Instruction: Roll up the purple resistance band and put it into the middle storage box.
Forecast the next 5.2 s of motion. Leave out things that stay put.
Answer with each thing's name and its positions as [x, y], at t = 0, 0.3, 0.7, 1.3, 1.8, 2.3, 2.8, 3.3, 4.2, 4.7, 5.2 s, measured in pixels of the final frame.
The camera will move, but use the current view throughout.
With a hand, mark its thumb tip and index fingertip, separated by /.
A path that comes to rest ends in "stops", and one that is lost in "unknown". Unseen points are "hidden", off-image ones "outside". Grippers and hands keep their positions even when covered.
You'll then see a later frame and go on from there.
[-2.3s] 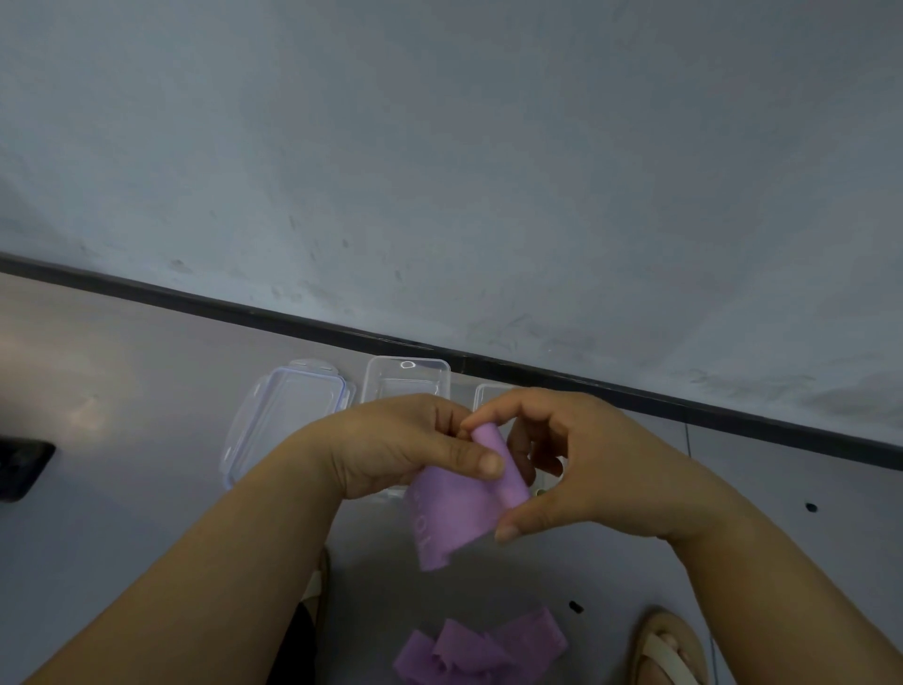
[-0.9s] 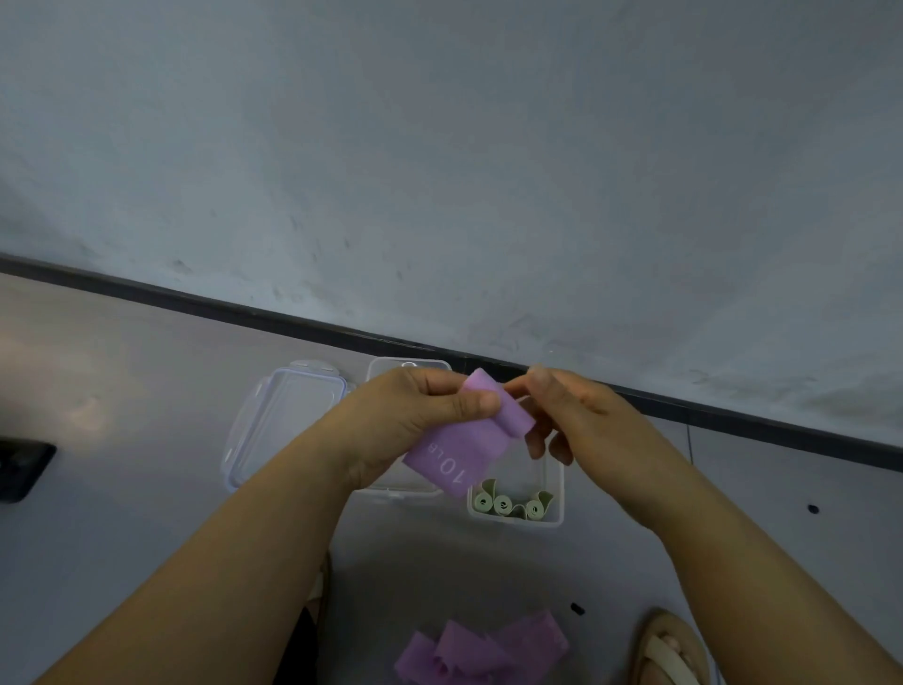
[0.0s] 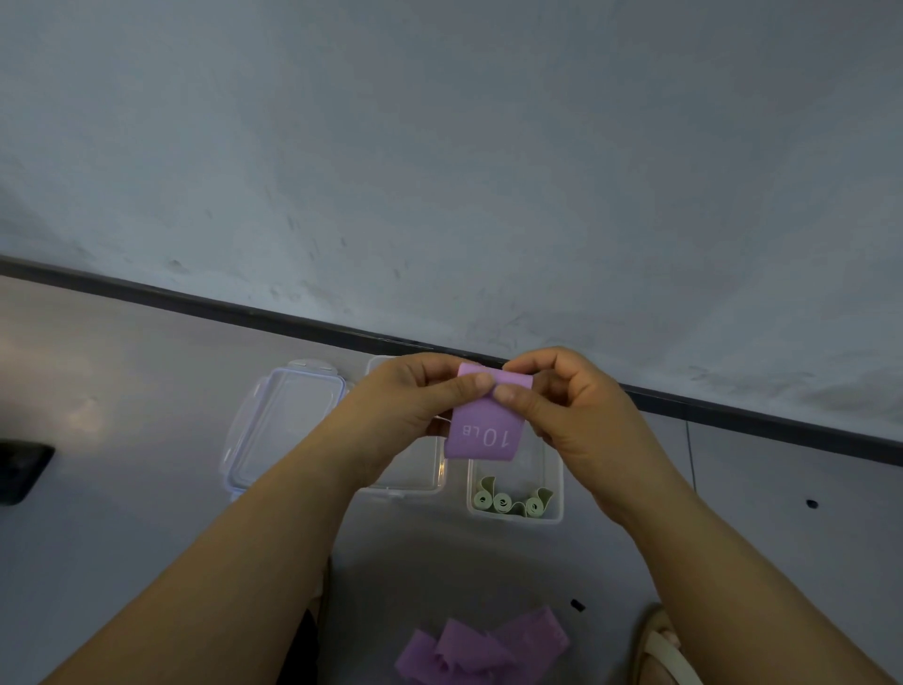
purple resistance band: [488, 408] [489, 402] [494, 397] [489, 396] [484, 384] [488, 422] [498, 407] [492, 413] [497, 418] [505, 417] [507, 418]
left hand: [485, 376]/[498, 370] [483, 381]/[496, 360] [487, 377]/[493, 354] [482, 383]/[490, 361] [476, 376]/[483, 366] [493, 419]/[502, 399] [486, 397]/[496, 392] [496, 404]/[503, 391] [499, 411]/[507, 398] [495, 395]/[515, 407] [495, 407]/[509, 397]
right hand: [497, 380]/[505, 368] [521, 353]/[503, 380] [511, 368]/[502, 364] [516, 359]/[501, 379] [492, 390]/[497, 366] [460, 470]/[462, 367] [471, 454]/[488, 366] [468, 455]/[481, 367] [462, 470]/[482, 376] [480, 473]/[490, 379] [474, 467]/[500, 390]

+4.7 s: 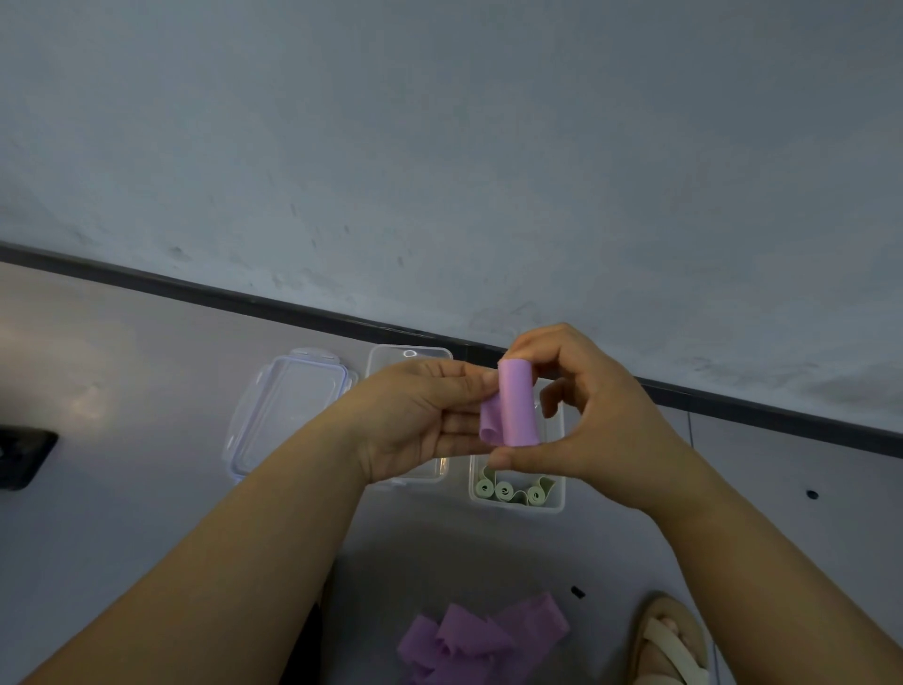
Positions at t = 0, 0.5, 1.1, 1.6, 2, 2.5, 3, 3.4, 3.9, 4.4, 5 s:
purple resistance band: [512, 403] [513, 404] [507, 413] [513, 416] [500, 405] [504, 408] [510, 402] [500, 413] [493, 433] [399, 488] [385, 449]
left hand: [502, 381]/[521, 393] [502, 393]/[516, 384] [509, 405]/[507, 388] [519, 411]/[514, 391] [505, 400]/[502, 381] [518, 405]/[513, 383] [514, 397]/[522, 378] [513, 415]/[511, 392] [500, 436]/[502, 413] [399, 476]/[399, 470] [355, 450]/[350, 450]
right hand: [487, 458]/[497, 365] [480, 452]/[507, 376] [474, 461]/[485, 359] [481, 453]/[495, 384] [477, 450]/[486, 357] [475, 443]/[500, 376] [475, 440]/[495, 368] [502, 403]/[503, 383] [494, 421]/[496, 406] [410, 479]/[412, 470] [373, 454]/[390, 446]

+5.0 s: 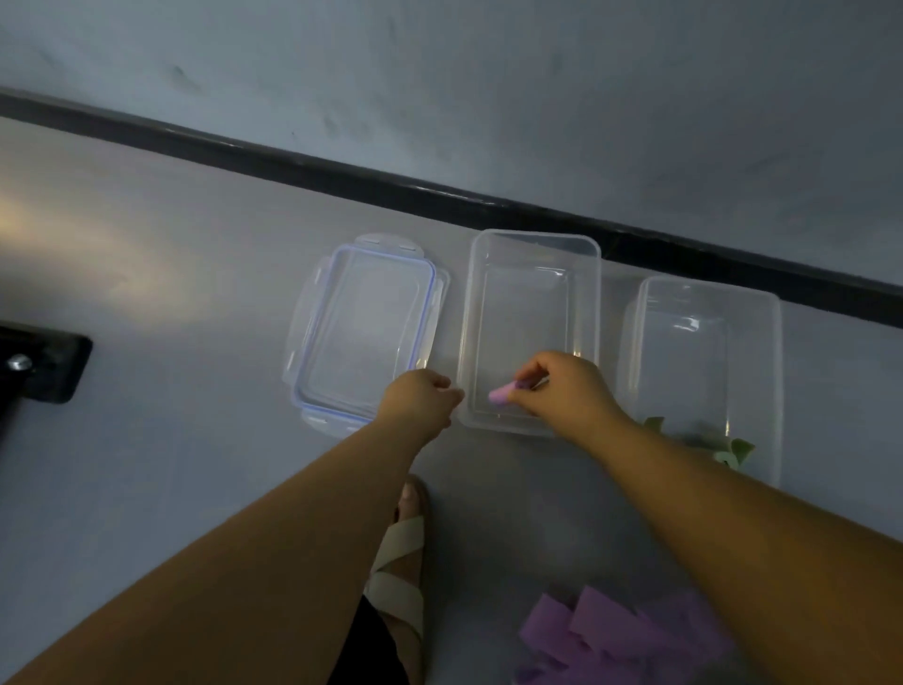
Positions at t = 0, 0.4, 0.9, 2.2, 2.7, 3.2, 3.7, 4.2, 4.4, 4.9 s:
purple resistance band: [506, 391] [483, 402] [475, 408] [477, 407] [477, 407] [477, 407] [477, 407] hidden hidden hidden
purple resistance band: [595, 627] [595, 627] [595, 627] [595, 627] [600, 626] [619, 557] [615, 544] [616, 498] [651, 553] hidden
purple resistance band: [663, 654] [663, 654] [663, 654] [663, 654] [663, 654] [663, 654] [620, 672] [649, 547] [663, 578] [644, 559]
left hand: [461, 389]/[450, 385] [453, 400]/[453, 391] [452, 402]/[454, 395] [450, 452]/[452, 466] [601, 606]/[574, 566] [630, 559]/[614, 541] [624, 523]/[606, 519] [639, 492]/[608, 476] [705, 529]/[662, 508] unknown
right hand: [492, 399]/[515, 389] [473, 405]/[485, 398] [469, 401]/[471, 400] [530, 425]/[529, 424] [636, 648]/[636, 621] [666, 502]/[658, 521] [698, 602]/[690, 601] [726, 559]/[716, 564] [738, 583]/[726, 564] unknown

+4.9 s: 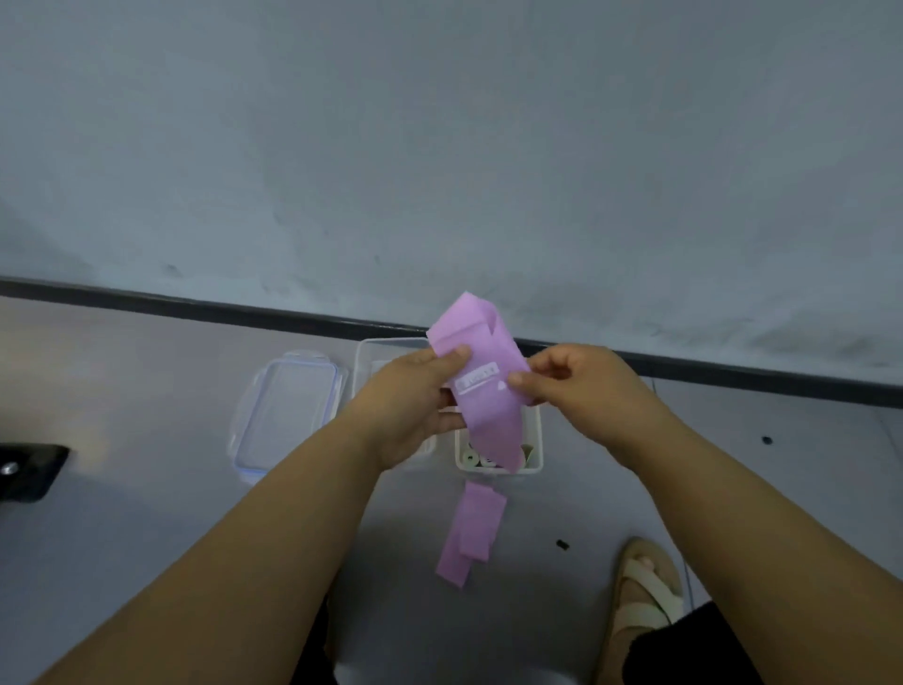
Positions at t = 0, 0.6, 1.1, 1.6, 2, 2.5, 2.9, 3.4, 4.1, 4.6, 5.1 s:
purple resistance band: [483, 379] [475, 353] [473, 354] [486, 329] [482, 341] [485, 325] [481, 343] [480, 331] [480, 331] [477, 337] [480, 330]
left hand: [468, 350]/[484, 351] [446, 307]/[466, 320] [474, 310]/[486, 326] [484, 312]/[487, 312] [476, 304]/[477, 308] [466, 303]/[490, 302] [486, 308]/[490, 300] [483, 305]/[489, 297] stops
right hand: [500, 373]/[506, 382] [537, 345]/[537, 323] [492, 318]/[490, 315] [498, 301]/[496, 302] [495, 296]/[492, 300] [509, 297]/[490, 294] [511, 300]/[486, 300] [495, 295]/[492, 282] [493, 303]/[490, 295] [491, 299]/[485, 303] [492, 300]/[491, 292]

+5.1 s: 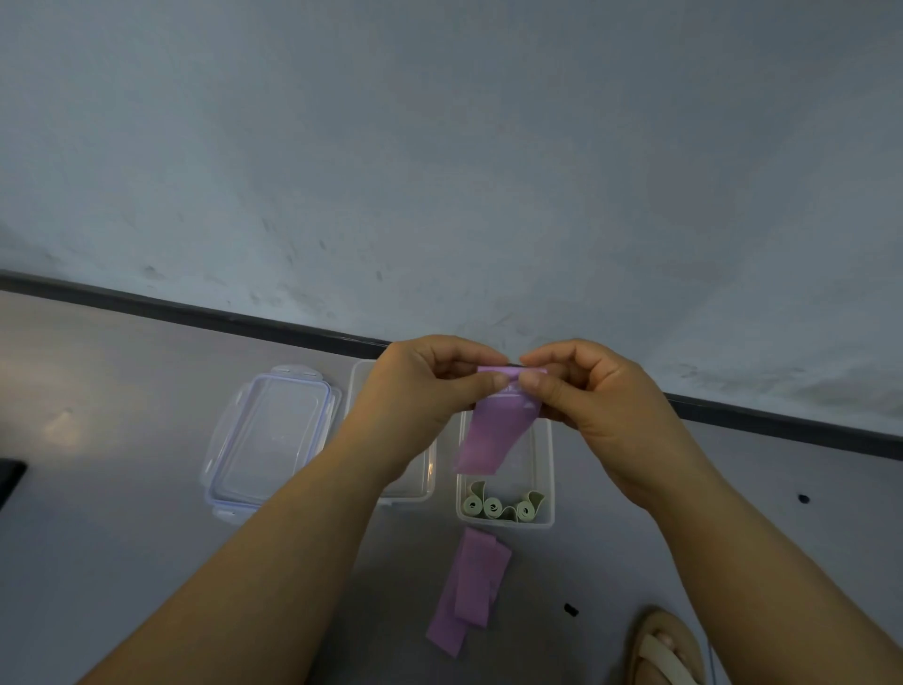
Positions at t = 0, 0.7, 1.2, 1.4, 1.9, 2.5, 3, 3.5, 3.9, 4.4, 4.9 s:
purple resistance band: [504, 414] [514, 417] [497, 416] [500, 414] [477, 470] [485, 467] [489, 415] [514, 404] [509, 395] [514, 404] [508, 398]
left hand: [504, 378]/[509, 361] [511, 371]/[517, 364] [499, 379]/[509, 364] [504, 371]/[507, 355] [508, 423]/[519, 431] [507, 440]/[519, 450] [507, 384]/[511, 384] [506, 364]/[514, 351] [506, 370]/[513, 356] [501, 373]/[510, 347] [503, 371]/[508, 355]
right hand: [520, 372]/[519, 359] [521, 373]/[520, 363] [520, 372]/[513, 367] [520, 375]/[514, 370] [495, 500]/[470, 393] [504, 516]/[482, 409] [545, 377]/[506, 367] [533, 343]/[522, 349] [523, 362]/[525, 351] [528, 354]/[520, 352] [524, 362]/[526, 339]

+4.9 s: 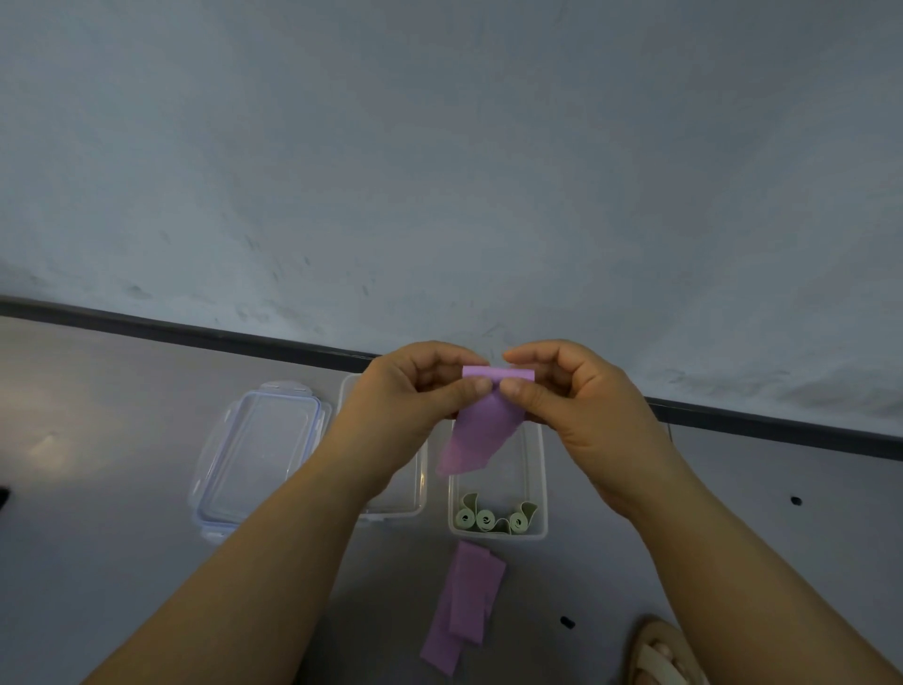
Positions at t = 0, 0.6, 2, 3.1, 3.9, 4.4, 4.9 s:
purple resistance band: [488, 412] [500, 418] [467, 473] [473, 443] [482, 424] stops
left hand: [483, 385]/[488, 368] [491, 381]/[494, 373] [485, 459]/[504, 442] [487, 420]/[500, 419] [486, 388]/[493, 377] [477, 392]/[485, 368] [484, 382]/[488, 371]
right hand: [503, 375]/[504, 353] [508, 371]/[509, 357] [480, 510]/[450, 402] [487, 462]/[474, 396] [492, 391]/[499, 380] [505, 375]/[493, 386] [497, 387]/[495, 366]

